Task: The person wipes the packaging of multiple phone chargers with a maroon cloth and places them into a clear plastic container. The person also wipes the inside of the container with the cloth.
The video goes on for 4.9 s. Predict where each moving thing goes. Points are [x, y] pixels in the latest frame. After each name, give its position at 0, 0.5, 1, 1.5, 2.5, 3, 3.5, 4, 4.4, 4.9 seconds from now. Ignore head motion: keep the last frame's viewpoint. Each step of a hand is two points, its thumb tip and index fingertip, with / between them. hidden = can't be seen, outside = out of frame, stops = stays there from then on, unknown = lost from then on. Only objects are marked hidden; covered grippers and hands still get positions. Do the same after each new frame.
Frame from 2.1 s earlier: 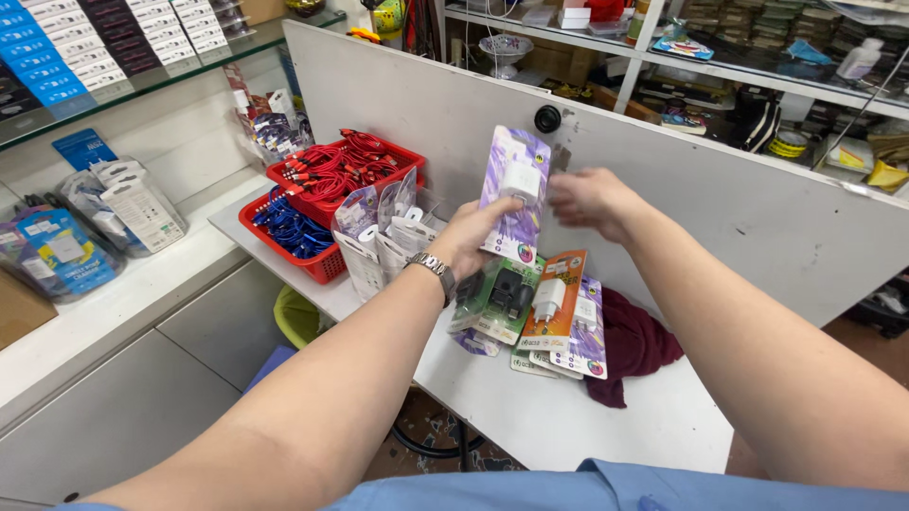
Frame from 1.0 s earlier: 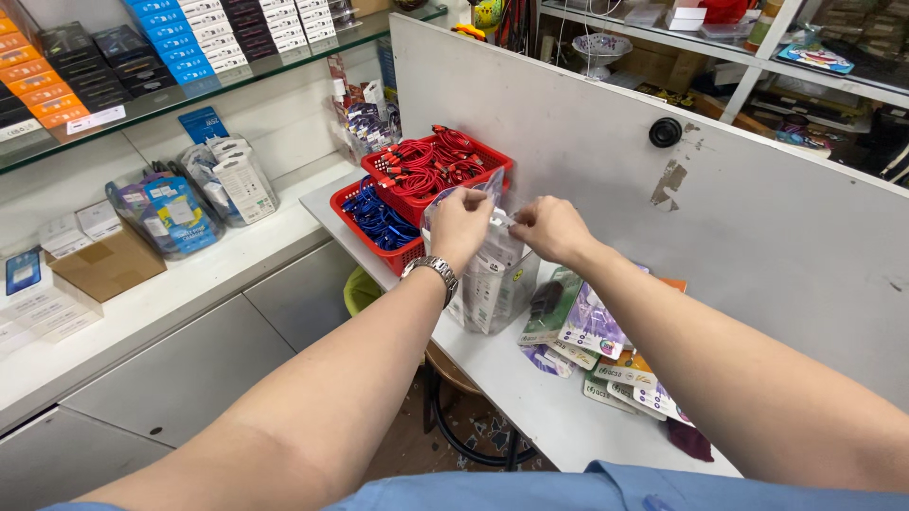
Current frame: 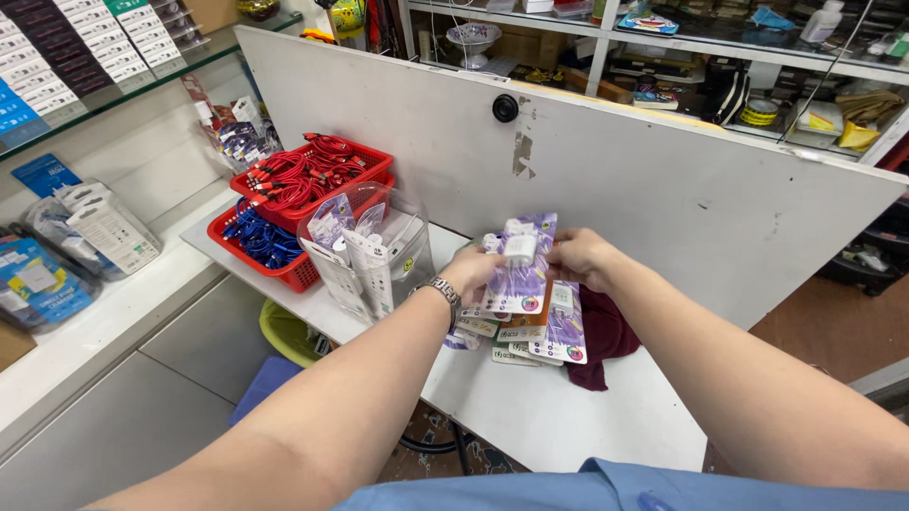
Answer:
purple charger pack: [520, 265] [522, 288] stops
purple charger pack: hidden hidden [345, 226] [432, 169] [447, 270] stops
purple charger pack: hidden hidden hidden hidden hidden hidden [364, 183] [484, 190] [524, 258] [507, 260]
left hand: [506, 258]/[502, 257] [421, 198]/[428, 198] [314, 185]/[321, 183] [423, 175]/[423, 162] [433, 226]/[434, 218] [326, 192]/[324, 181] [343, 171]/[344, 168] [460, 195]/[462, 200] [446, 192]/[448, 190] [365, 230]/[350, 220]
right hand: [546, 254]/[546, 243] [469, 209]/[467, 196] [376, 202]/[386, 198] [479, 125]/[483, 134] [485, 232]/[505, 197] [409, 190]/[400, 177] [373, 148]/[373, 141] [505, 172]/[500, 171] [539, 239]/[549, 215] [422, 212]/[411, 189]

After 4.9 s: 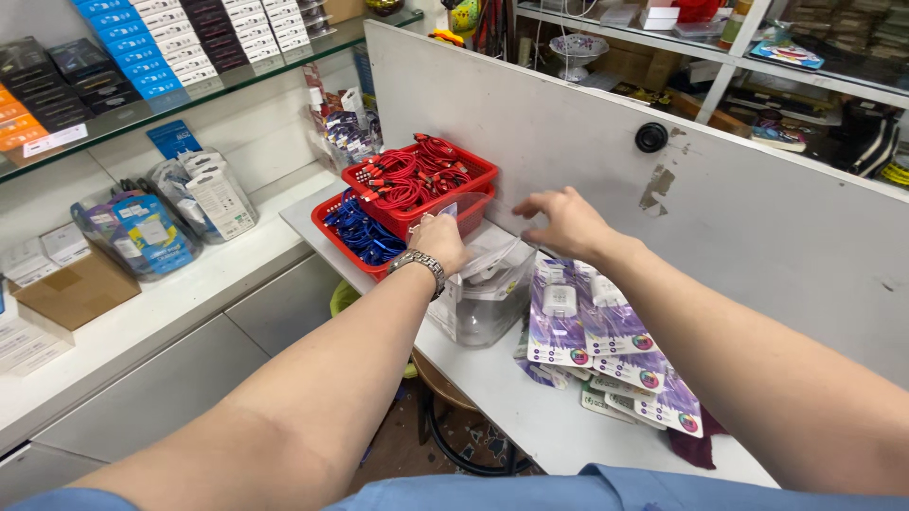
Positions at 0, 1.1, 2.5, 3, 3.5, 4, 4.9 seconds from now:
maroon cloth: [696, 443] [696, 443] [696, 443] [696, 443] [696, 443] [696, 443] [710, 399]
purple charger pack: hidden [657, 176] [574, 275] [542, 271] stops
bunch of purple charger packs: [462, 255] [557, 169] [543, 301] hidden hidden hidden hidden
purple charger pack: hidden hidden [499, 274] [470, 281] [461, 242] [514, 164] [624, 288]
left hand: [466, 249]/[450, 235] [572, 88]/[579, 55] [529, 169]/[522, 181] [483, 294]/[491, 268] [452, 243]/[466, 219] [467, 128]/[467, 120] [632, 296]/[618, 299]
right hand: [530, 242]/[521, 214] [693, 85]/[692, 84] [607, 246]/[618, 234] [558, 255]/[586, 222] [553, 214]/[561, 199] [537, 201]/[520, 144] [705, 380]/[737, 359]

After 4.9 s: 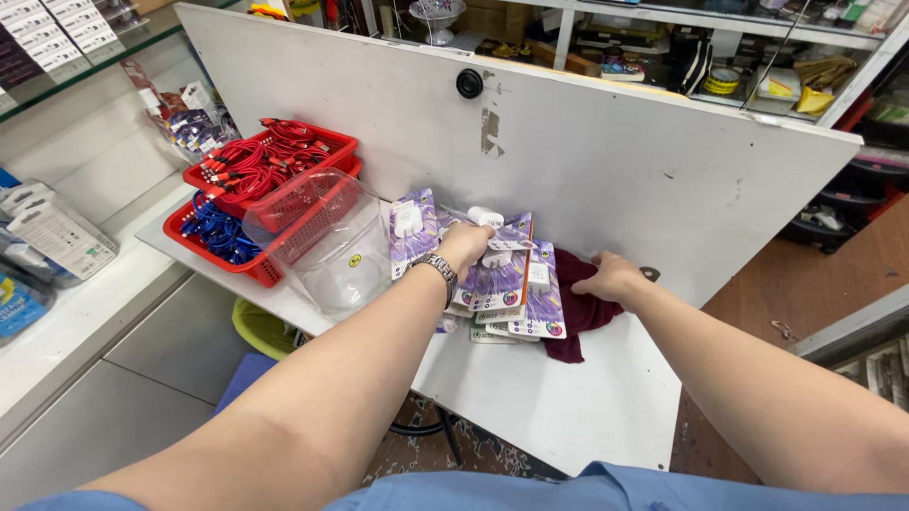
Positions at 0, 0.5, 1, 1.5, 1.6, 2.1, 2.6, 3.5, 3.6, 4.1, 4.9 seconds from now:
clear plastic container: [324, 241] [324, 241] [324, 241] [324, 241] [324, 241] [311, 243] [323, 247] [309, 246] [339, 256] [253, 355] [251, 457]
maroon cloth: [579, 302] [588, 296] [593, 271] [539, 199] [512, 207] [445, 172] [392, 152] [307, 256] [306, 253] [228, 361] [289, 402]
left hand: [495, 230]/[489, 237] [502, 235]/[490, 230] [503, 229]/[481, 220] [504, 146]/[530, 144] [472, 164]/[495, 168] [346, 153]/[336, 166] [305, 268]/[296, 269] [294, 345]/[211, 290] [296, 362]/[218, 298] [197, 491]/[93, 420] outside/[44, 466]
right hand: [573, 288]/[597, 263] [599, 243]/[609, 241] [613, 229]/[609, 237] [534, 183]/[528, 152] [521, 195]/[509, 175] [452, 141]/[450, 131] [412, 113]/[401, 119] [312, 193]/[294, 204] [291, 199]/[278, 204] [214, 325]/[202, 292] [218, 403]/[238, 363]

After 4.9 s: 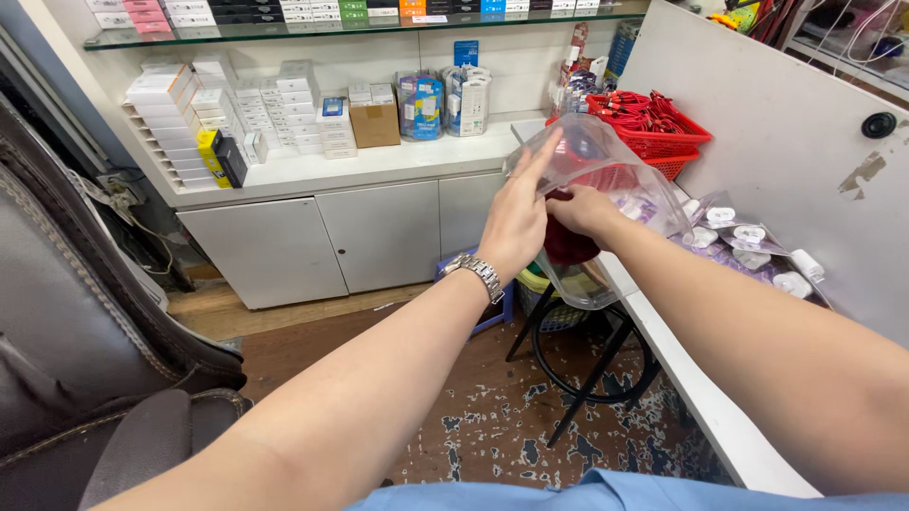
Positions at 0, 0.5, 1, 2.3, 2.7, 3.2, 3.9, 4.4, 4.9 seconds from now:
clear plastic container: [596, 206] [550, 189] [564, 179] [567, 199] [484, 166] [565, 216] [500, 198] [554, 215] [539, 227]
maroon cloth: [568, 234] [492, 210] [494, 184] [503, 202] [533, 225] [548, 251] [496, 236] [533, 238] [501, 251]
left hand: [525, 202]/[552, 132] [488, 151]/[502, 185] [450, 165]/[515, 174] [500, 174]/[481, 154] [457, 163]/[388, 155] [521, 187]/[470, 159] [458, 168]/[412, 185] [491, 183]/[482, 194] [470, 188]/[499, 206]
right hand: [545, 201]/[558, 195] [481, 214]/[481, 192] [519, 154]/[492, 147] [503, 198]/[499, 174] [536, 189]/[548, 174] [489, 203]/[486, 187] [522, 192]/[481, 192] [491, 211]/[554, 167] [491, 237]/[489, 237]

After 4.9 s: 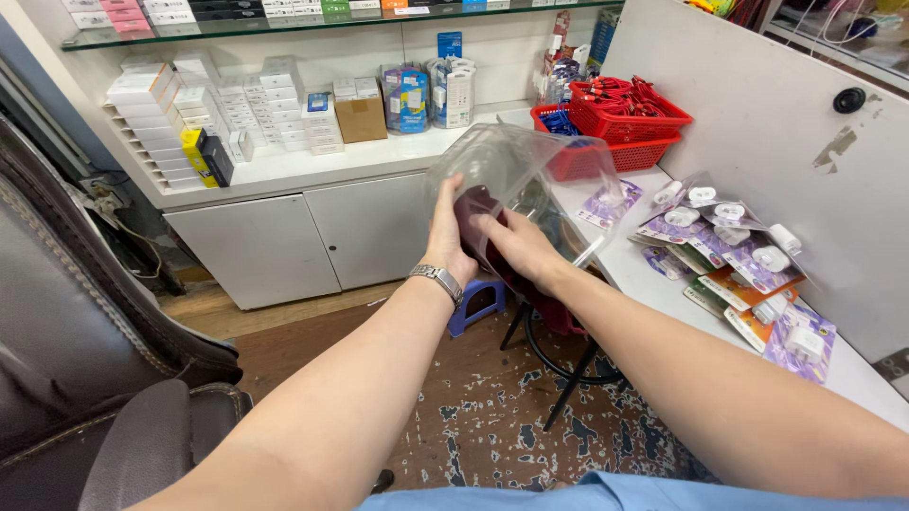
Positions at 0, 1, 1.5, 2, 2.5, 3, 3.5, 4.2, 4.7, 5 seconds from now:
clear plastic container: [523, 199] [630, 200] [619, 175] [559, 141] [554, 137] [590, 153] [630, 137] [652, 175] stops
maroon cloth: [490, 234] [700, 360] [700, 360] [700, 360] [700, 360] [700, 360] [700, 360] [685, 372] [711, 266] [758, 289]
purple charger pack: [609, 202] [609, 202] [609, 202] [599, 205] [609, 211] [673, 167] [685, 174] [679, 224] [739, 204] [746, 225]
left hand: [456, 170]/[486, 189] [529, 206]/[574, 244] [537, 185]/[517, 215] [532, 165]/[498, 157] [524, 172]/[495, 162] [561, 173]/[531, 165] [659, 142]/[640, 137] [692, 236]/[687, 224] [727, 251]/[728, 221] [766, 239]/[751, 216]
right hand: [479, 218]/[477, 219] [712, 247]/[706, 270] [637, 197]/[631, 192] [600, 204]/[614, 201] [599, 217]/[610, 195] [667, 185]/[667, 148] [676, 196]/[704, 150] [686, 343]/[702, 328] [739, 218]/[759, 220] [819, 215]/[796, 219]

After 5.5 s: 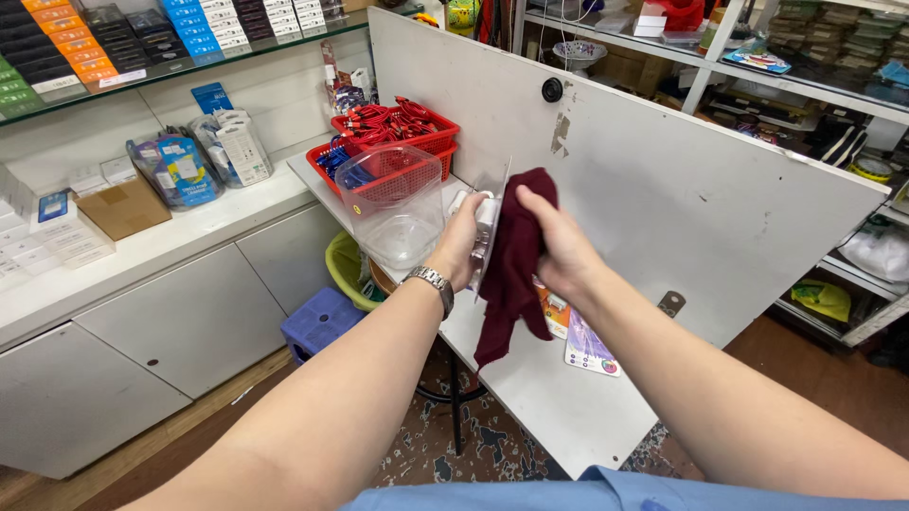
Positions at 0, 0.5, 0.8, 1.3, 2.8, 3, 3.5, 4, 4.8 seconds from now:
maroon cloth: [514, 263] [535, 240] [477, 262] [537, 332] stops
purple charger pack: [490, 227] [499, 262] [472, 194] [442, 199] [404, 172] stops
left hand: [482, 185]/[502, 194] [497, 205]/[526, 213] [449, 183]/[470, 181] [434, 174]/[429, 165] [407, 168]/[406, 180] [408, 169]/[410, 179] [413, 168]/[417, 170] [406, 159]/[413, 162] [408, 158]/[415, 159]
right hand: [525, 195]/[510, 197] [503, 171]/[512, 166] [458, 257]/[460, 223] [495, 265]/[500, 280] [420, 146]/[424, 141] [421, 143]/[425, 136] [426, 150]/[429, 143] [428, 142]/[426, 138] [426, 135]/[430, 135]

